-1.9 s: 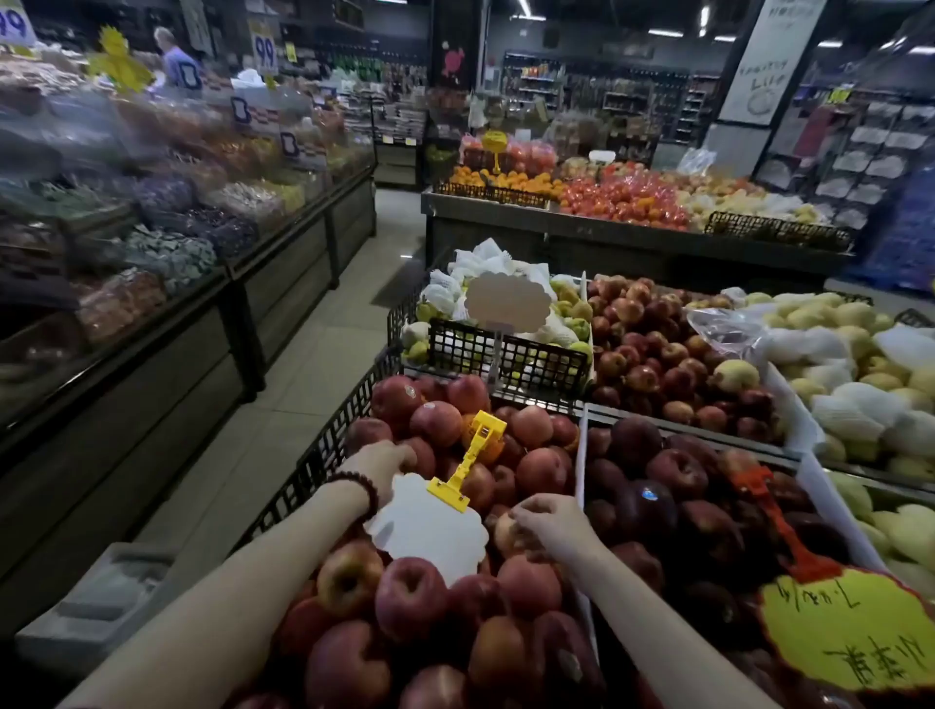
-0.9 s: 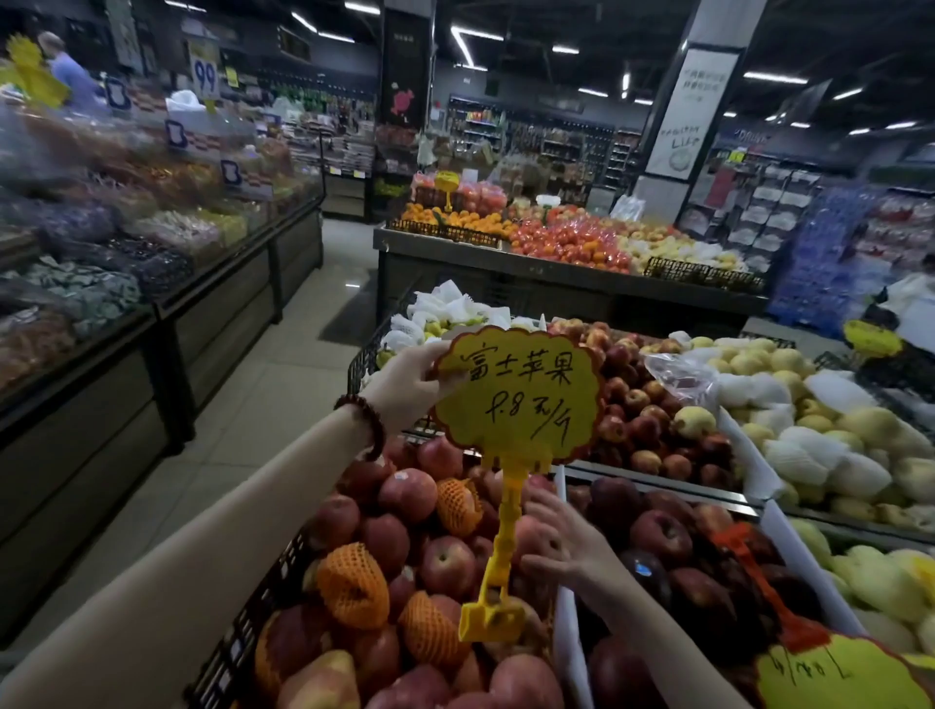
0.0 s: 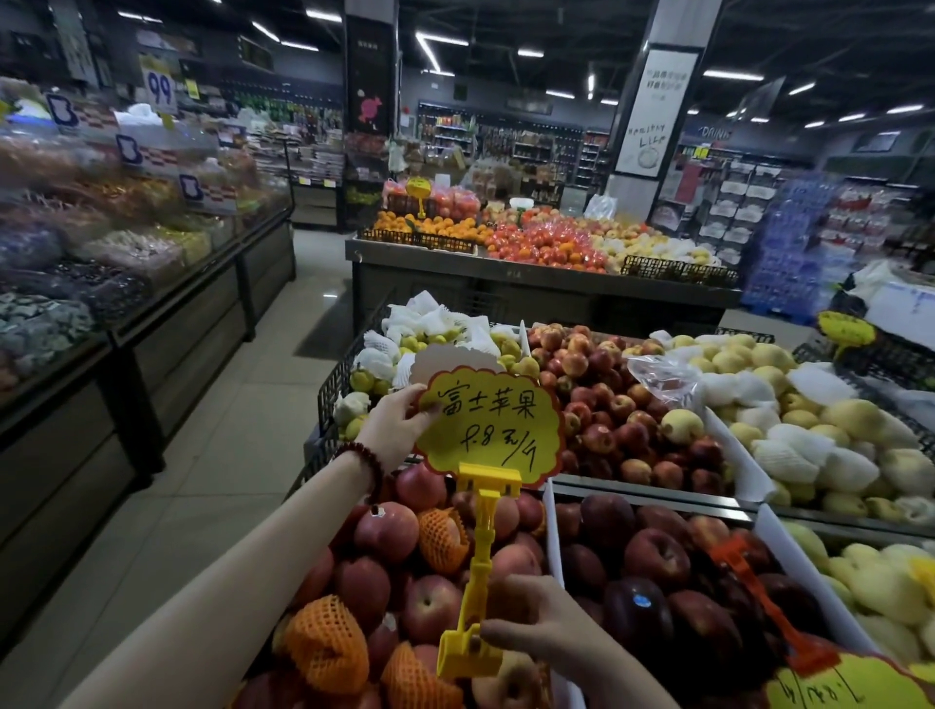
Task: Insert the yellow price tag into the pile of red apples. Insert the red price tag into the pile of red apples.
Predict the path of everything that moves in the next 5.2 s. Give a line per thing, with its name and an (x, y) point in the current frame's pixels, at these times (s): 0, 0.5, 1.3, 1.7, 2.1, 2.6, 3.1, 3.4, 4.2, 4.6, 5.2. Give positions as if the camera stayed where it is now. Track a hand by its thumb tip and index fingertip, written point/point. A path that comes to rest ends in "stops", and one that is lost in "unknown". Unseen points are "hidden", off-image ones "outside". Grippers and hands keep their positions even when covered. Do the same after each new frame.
yellow Fuji apple price tag (9.8) with yellow clip: (489, 447) (503, 455) (503, 374) (512, 390) (495, 405) stops
price tag with red clip: (833, 681) (833, 681) (833, 681) (833, 681) (833, 681) (833, 681) (833, 681) (833, 681) (672, 649) (672, 644) (711, 513)
left hand: (442, 406)/(446, 404) (453, 408)/(457, 404) (405, 501)/(415, 498) (409, 494)/(422, 489) (413, 489)/(421, 487) (413, 497)/(426, 491) (580, 486)/(576, 484) (778, 564)/(773, 563) outside/(863, 694) outside outside
right hand: (477, 629)/(466, 598) (481, 607)/(481, 602) (480, 441)/(480, 443) (489, 451)/(489, 452) (478, 466)/(476, 459) (491, 463)/(505, 451) (639, 480)/(633, 482) (892, 564)/(877, 572) outside outside outside

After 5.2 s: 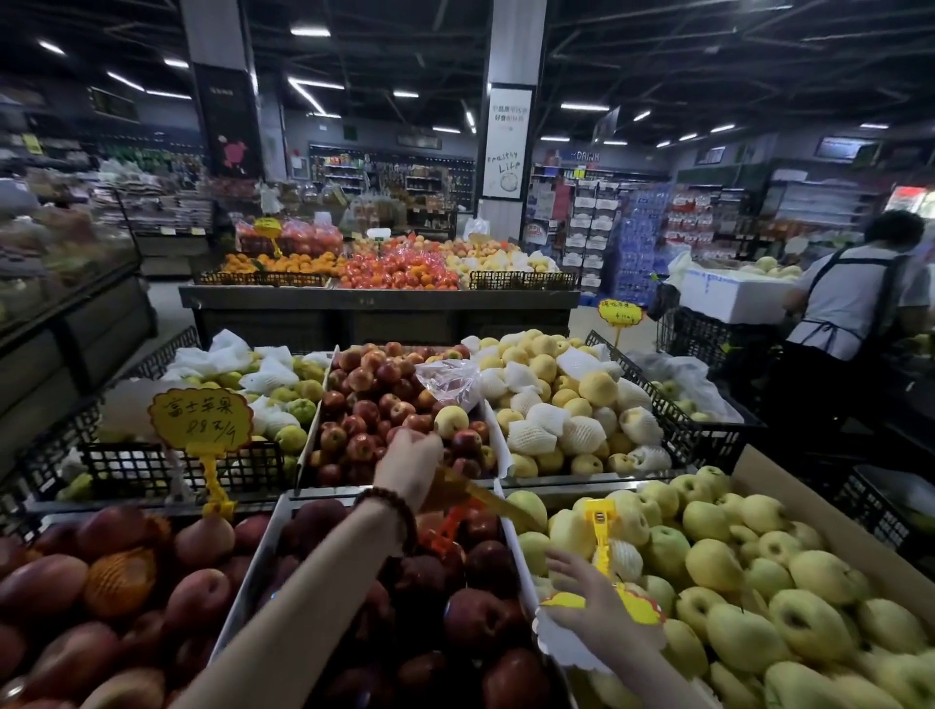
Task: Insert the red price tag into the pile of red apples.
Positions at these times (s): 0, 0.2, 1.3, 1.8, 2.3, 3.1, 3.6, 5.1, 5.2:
price tag with red clip: (465, 497) (488, 449) (453, 390) (471, 396) (488, 401) (480, 409) (484, 416) (434, 428) (434, 428)
left hand: (438, 442)/(442, 451) (421, 400)/(438, 414) (458, 599)/(453, 569) unknown
right hand: (542, 613)/(539, 555) (479, 605)/(497, 525) (422, 534)/(423, 496) unknown

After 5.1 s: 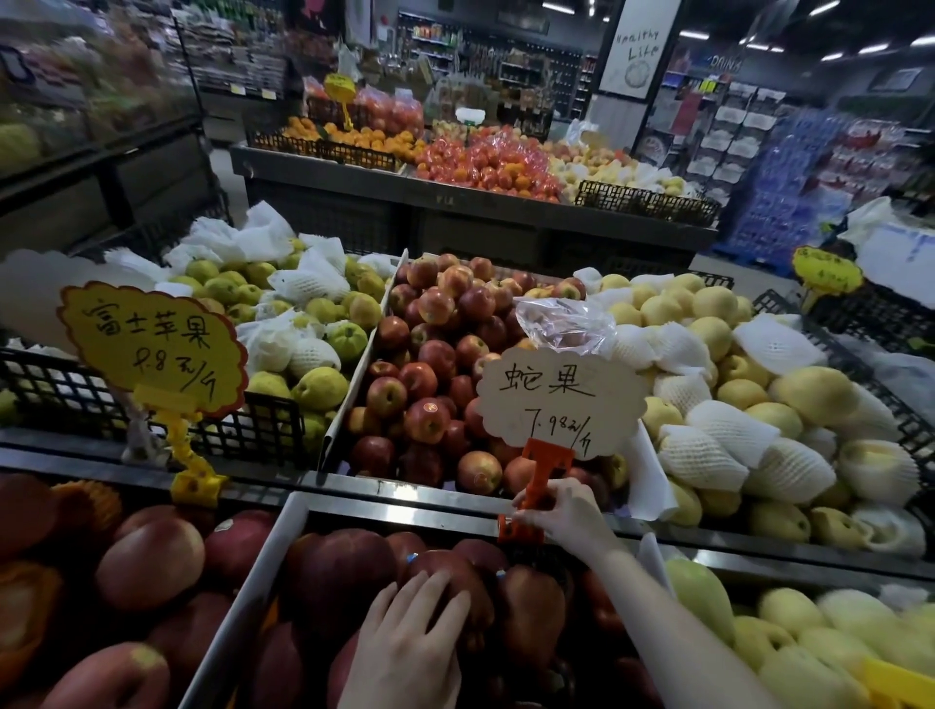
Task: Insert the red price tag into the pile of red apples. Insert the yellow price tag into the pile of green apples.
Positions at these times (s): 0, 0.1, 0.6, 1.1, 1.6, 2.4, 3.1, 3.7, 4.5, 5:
yellow white-apple price tag (3.98) with yellow clip: (901, 689) (901, 689) (901, 689) (901, 689) (901, 689) outside outside outside outside (930, 419)
left hand: (454, 668)/(469, 636) (456, 661)/(470, 638) (495, 645)/(491, 594) outside outside outside unknown
right hand: (509, 518)/(515, 513) (509, 519)/(516, 515) (587, 527)/(584, 528) outside unknown

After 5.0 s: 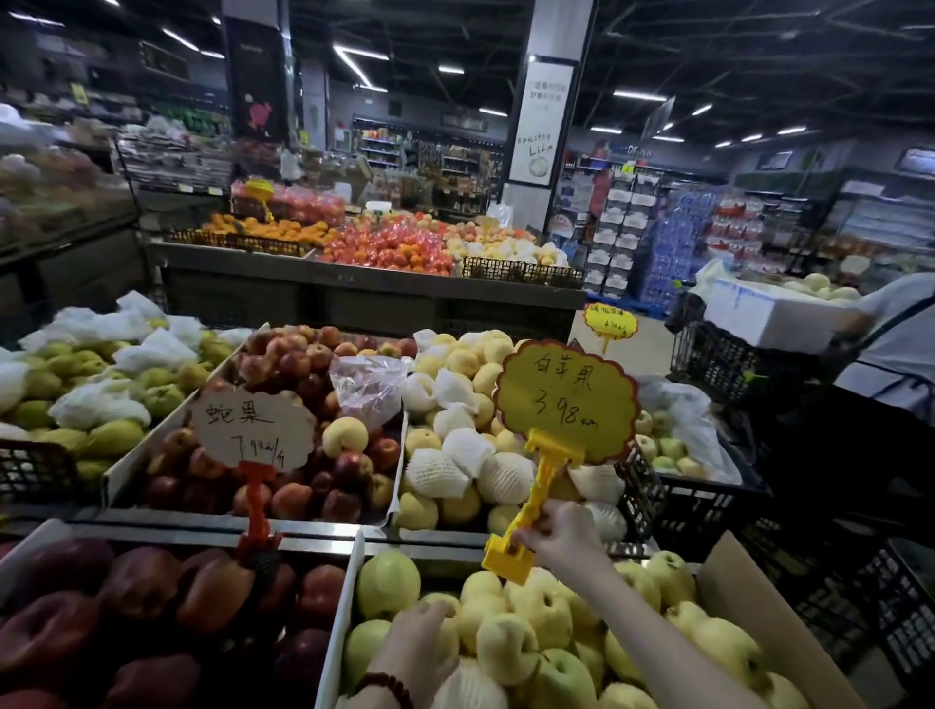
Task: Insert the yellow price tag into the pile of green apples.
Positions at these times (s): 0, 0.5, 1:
yellow white-apple price tag (3.98) with yellow clip: (561, 424) (504, 451) (483, 465)
left hand: (470, 689)/(471, 648) (462, 655)/(461, 622) (463, 635)/(461, 596)
right hand: (511, 534)/(523, 535) (470, 530)/(477, 534) (460, 537)/(466, 538)

